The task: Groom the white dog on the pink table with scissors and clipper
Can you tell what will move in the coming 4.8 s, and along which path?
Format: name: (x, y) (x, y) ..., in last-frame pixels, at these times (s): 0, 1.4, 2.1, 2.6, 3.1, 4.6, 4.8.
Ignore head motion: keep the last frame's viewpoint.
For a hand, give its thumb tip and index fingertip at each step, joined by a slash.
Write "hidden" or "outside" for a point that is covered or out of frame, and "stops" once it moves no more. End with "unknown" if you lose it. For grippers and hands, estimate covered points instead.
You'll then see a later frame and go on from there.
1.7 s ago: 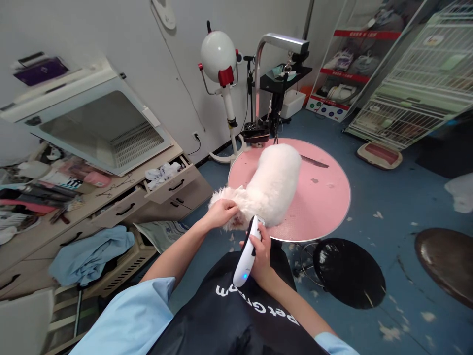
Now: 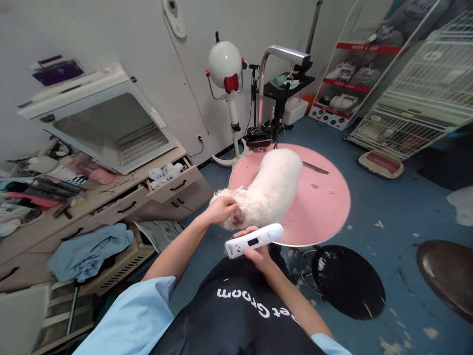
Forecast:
white electric clipper: (254, 241) (248, 229) (252, 231) (263, 237) (293, 262) (296, 290) (276, 294)
white dog: (269, 191) (263, 189) (264, 186) (260, 189) (258, 199) (272, 181) (269, 180)
left hand: (237, 206)/(237, 213) (234, 194)/(230, 201) (234, 195)/(231, 201) (217, 177)/(219, 181) (235, 221)/(238, 221) (269, 228)/(262, 226) (269, 226)/(259, 222)
right hand: (244, 248)/(246, 234) (237, 227)/(241, 216) (244, 235)/(242, 225) (257, 238)/(254, 233) (289, 255)/(289, 253) (310, 290)/(299, 281) (289, 311)/(283, 287)

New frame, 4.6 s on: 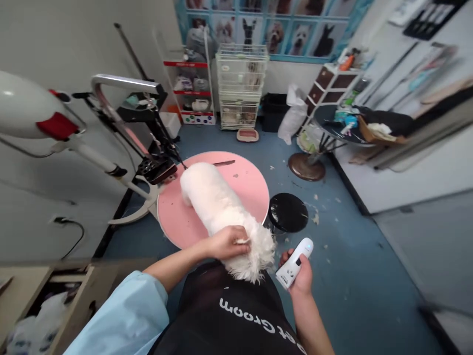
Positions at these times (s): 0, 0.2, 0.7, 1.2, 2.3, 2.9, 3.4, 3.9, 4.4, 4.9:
white electric clipper: (295, 262) (293, 284) (270, 300) (264, 288) (243, 302) (239, 301) (241, 302) (237, 306) (238, 304) (253, 325)
left hand: (252, 249)/(244, 251) (250, 247)/(238, 251) (256, 247)/(246, 250) (258, 244)/(249, 246) (265, 245)/(252, 249) (263, 249)/(250, 253) (262, 251)/(249, 253) (261, 250)/(247, 251) (260, 249)/(248, 252) (258, 247)/(253, 255)
right hand: (299, 253)/(290, 253) (308, 285)/(289, 272) (252, 285)/(269, 280) (246, 276)/(265, 269) (234, 281)/(249, 277) (236, 281)/(248, 280) (237, 280)/(250, 278) (231, 284)/(244, 279) (231, 280)/(245, 275) (236, 298)/(264, 297)

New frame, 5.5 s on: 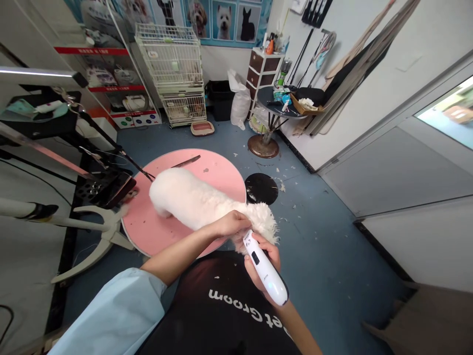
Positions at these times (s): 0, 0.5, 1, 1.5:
white electric clipper: (265, 267) (285, 257) (278, 233) (269, 244)
left hand: (251, 224)/(247, 231) (251, 215)/(247, 225) (252, 213)/(248, 222) (248, 210)/(245, 219)
right hand: (247, 256)/(257, 245) (267, 256)/(276, 242) (260, 232)/(267, 221) (252, 241)/(260, 227)

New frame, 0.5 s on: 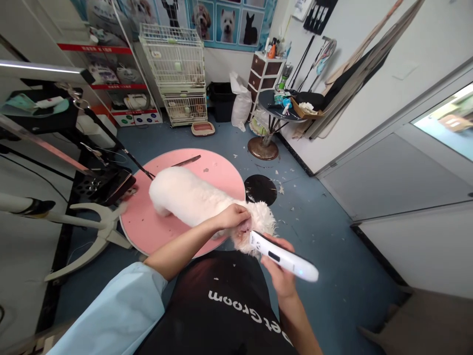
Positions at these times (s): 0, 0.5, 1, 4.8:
white electric clipper: (283, 256) (277, 232) (268, 244) hidden
white dog: (202, 202) (201, 202) (200, 203) (216, 196)
left hand: (251, 215)/(247, 224) (251, 213)/(247, 221) (248, 210)/(244, 219) (215, 188)/(212, 192)
right hand: (265, 255)/(275, 242) (259, 232)/(266, 221) (251, 240)/(260, 227) unknown

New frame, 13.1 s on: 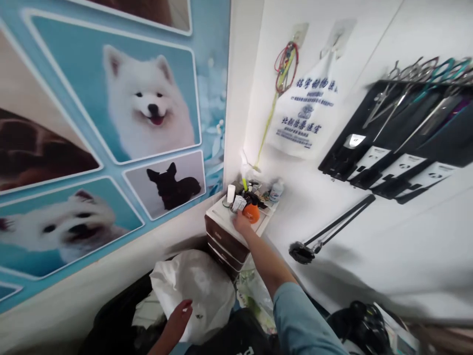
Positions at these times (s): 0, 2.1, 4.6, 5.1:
left hand: (190, 306)/(194, 303) (257, 295)/(252, 274) outside outside
right hand: (233, 218)/(236, 212) outside outside outside

